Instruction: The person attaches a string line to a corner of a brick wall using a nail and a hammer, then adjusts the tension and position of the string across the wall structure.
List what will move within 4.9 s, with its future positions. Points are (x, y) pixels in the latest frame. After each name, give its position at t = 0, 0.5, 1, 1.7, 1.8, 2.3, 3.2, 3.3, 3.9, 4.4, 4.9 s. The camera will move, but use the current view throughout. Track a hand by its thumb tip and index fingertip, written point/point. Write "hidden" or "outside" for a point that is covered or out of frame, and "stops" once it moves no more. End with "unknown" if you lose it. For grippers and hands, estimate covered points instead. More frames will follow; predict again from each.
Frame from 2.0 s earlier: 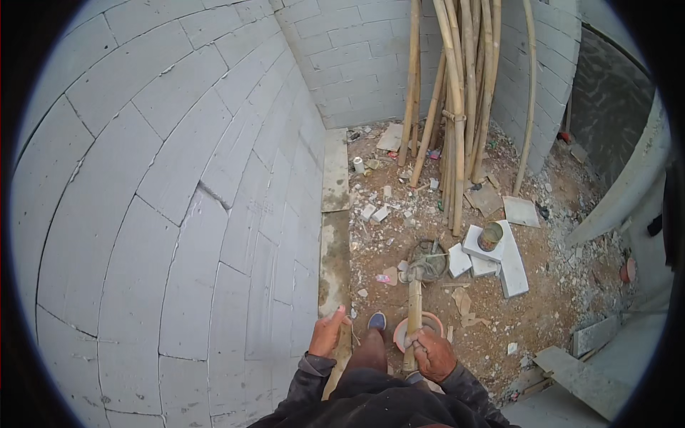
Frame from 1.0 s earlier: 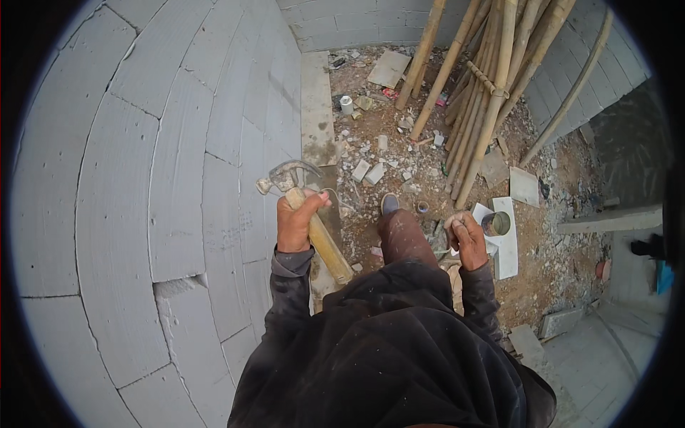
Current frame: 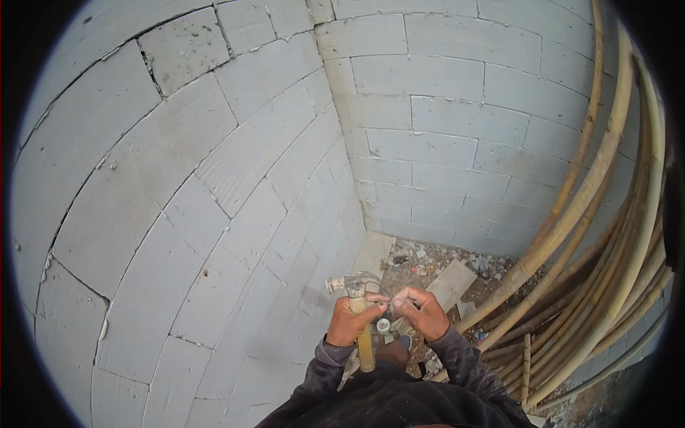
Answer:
claw hammer with wooden handle: (360, 312) (374, 153) (363, 114) (323, 106) (320, 106) (316, 108) (319, 86) (319, 86) (320, 88) (317, 89) (318, 81)
thin white string line: (390, 303) (392, 140) (370, 99) (334, 94) (331, 95) (326, 94) (326, 71) (326, 71) (327, 73) (324, 72) (326, 65)
small metal nail: hidden (401, 158) (376, 123) (351, 93) (348, 88) (350, 80) (353, 68) (354, 66) (345, 68) (337, 70) (334, 64)
left hand: (382, 306)/(385, 301) (388, 141)/(386, 141) (372, 102)/(369, 103) (334, 97)/(332, 99) (332, 98)/(330, 100) (327, 99)/(324, 100) (326, 73)/(325, 74) (327, 73)/(325, 74) (326, 75)/(324, 77) (321, 75)/(320, 77) (325, 68)/(323, 72)
right hand: (397, 302)/(395, 306) (404, 137)/(393, 137) (380, 107)/(370, 95) (339, 93)/(337, 88) (335, 92)/(333, 87) (331, 93)/(329, 91) (338, 68)/(336, 67) (338, 67)/(337, 66) (332, 77)/(329, 75) (345, 57)/(337, 71) (340, 63)/(336, 58)

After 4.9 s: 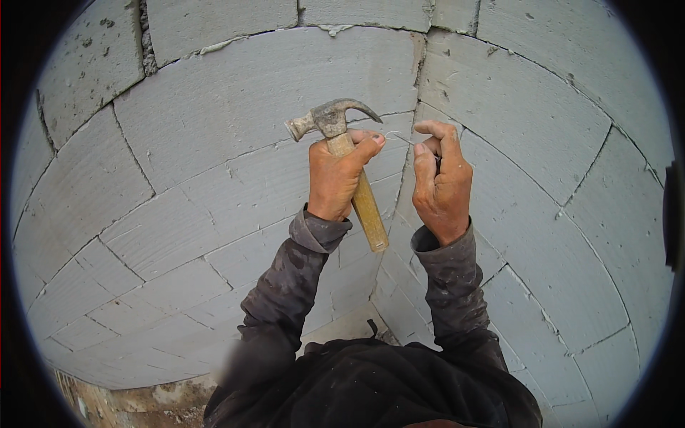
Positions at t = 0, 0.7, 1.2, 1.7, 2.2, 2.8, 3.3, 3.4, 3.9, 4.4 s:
claw hammer with wooden handle: (349, 164) (346, 159) (346, 158) (363, 159) (446, 73) outside hidden hidden outside outside
thin white string line: (392, 134) (386, 132) (386, 129) (386, 134) (371, 95) outside outside outside outside outside
small metal nail: (411, 142) (399, 124) (400, 123) (399, 121) (391, 84) hidden hidden hidden hidden hidden
left hand: (381, 142)/(378, 145) (376, 138)/(377, 136) (375, 137)/(375, 136) (334, 116)/(375, 129) (372, 101)/(368, 101) outside outside outside outside outside
right hand: (424, 149)/(422, 131) (391, 150)/(390, 151) (402, 156)/(409, 133) (353, 191)/(388, 150) (409, 96)/(422, 90) outside outside outside outside outside

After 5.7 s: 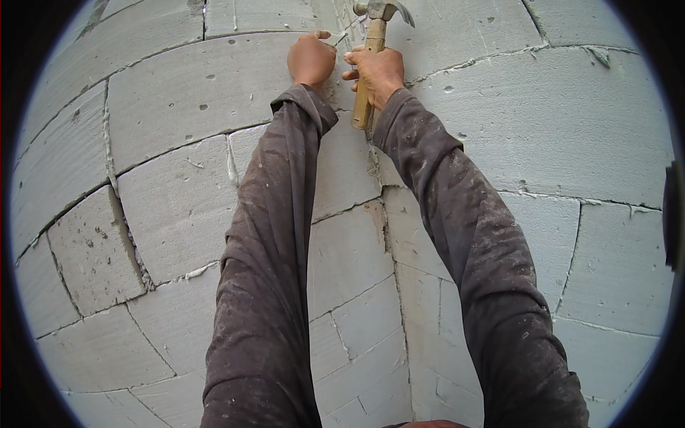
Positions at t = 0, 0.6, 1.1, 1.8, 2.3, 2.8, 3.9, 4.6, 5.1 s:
claw hammer with wooden handle: (372, 56) (371, 51) (375, 61) (404, 81) (400, 376) outside outside hidden hidden
thin white string line: (340, 40) (340, 40) (339, 41) (314, 82) hidden hidden hidden hidden hidden
left hand: (329, 47)/(327, 35) (326, 41)/(324, 30) (325, 55)/(321, 54) (302, 110)/(302, 112) unknown
right hand: (350, 56)/(354, 57) (355, 52)/(357, 59) (352, 64)/(372, 64) (374, 81)/(384, 85) (376, 376)/(375, 375) outside outside unknown

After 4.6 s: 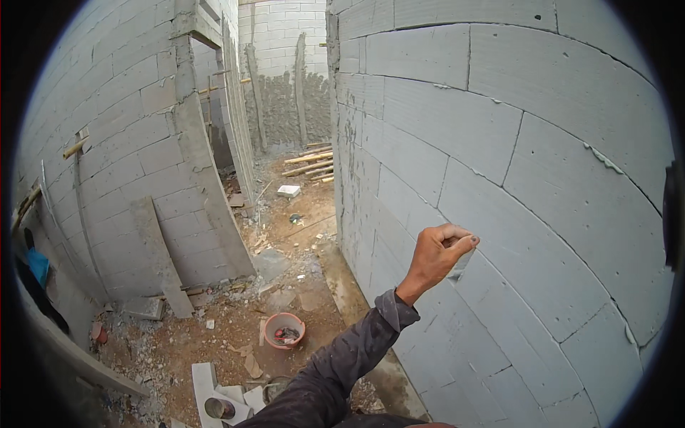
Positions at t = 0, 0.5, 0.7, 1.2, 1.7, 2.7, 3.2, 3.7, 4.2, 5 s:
claw hammer with wooden handle: hidden hidden hidden (385, 305) (355, 261) hidden hidden hidden hidden hidden
thin white string line: (484, 246) (377, 138) (351, 122) (330, 95) (315, 78) (324, 57) (325, 70) (331, 73) (336, 77) (341, 76)
left hand: (475, 239)/(473, 240) (360, 134)/(362, 138) (338, 121)/(339, 123) (306, 90)/(308, 93) (311, 82)/(312, 82) (323, 58)/(326, 57) (313, 43)/(315, 42) (321, 40)/(323, 39) (327, 38)/(329, 37) (334, 49)/(335, 47)
right hand: (375, 397)/(374, 400) (321, 318)/(322, 325) (327, 305)/(328, 312) (374, 310)/(378, 316) (345, 245)/(345, 251) (335, 223)/(331, 224) (305, 208)/(301, 208) (293, 202)/(290, 202) (297, 197)/(295, 196) (302, 190)/(299, 192)

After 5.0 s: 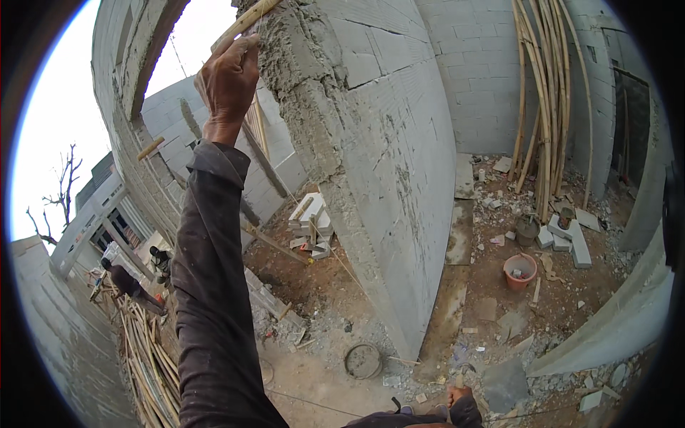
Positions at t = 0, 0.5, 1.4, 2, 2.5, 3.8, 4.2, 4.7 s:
claw hammer with wooden handle: hidden hidden (479, 298) hidden hidden (380, 17) (336, 57) (317, 48)
thin white string line: (268, 160) (274, 167) (287, 31) (289, 23) (288, 19) (286, 22) hidden hidden
left hand: (258, 42)/(256, 37) (238, 35)/(230, 32) (289, 39)/(289, 42) (298, 40)/(297, 42) (299, 37)/(297, 39) (296, 43)/(292, 40) (274, 49)/(268, 44) (268, 49)/(261, 43)
right hand: (448, 387)/(451, 391) (464, 387)/(468, 389) (467, 309)/(479, 294) outside outside (364, 8)/outside (337, 35)/(329, 36) (311, 29)/(306, 29)

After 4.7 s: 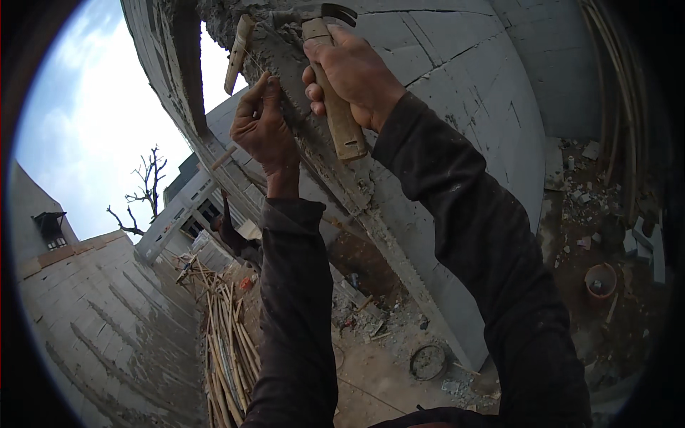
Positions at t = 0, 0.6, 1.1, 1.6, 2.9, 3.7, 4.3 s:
claw hammer with wooden handle: (325, 66) (314, 29) (318, 31) (398, 69) (257, 22) (287, 34) (264, 37)
thin white string line: hidden hidden hidden (268, 54) (267, 61) (305, 82) (291, 92)
left hand: (272, 82)/(266, 75) (280, 81)/(273, 73) (283, 78)/(277, 71) (280, 73)/(276, 67) (260, 87)/(261, 77) (303, 109)/(305, 98) (285, 124)/(293, 109)
right hand: (307, 49)/(309, 46) (325, 49)/(326, 13) (330, 55)/(334, 22) (362, 82)/(373, 83) (247, 41)/(260, 39) (279, 55)/(283, 48) (263, 57)/(265, 49)

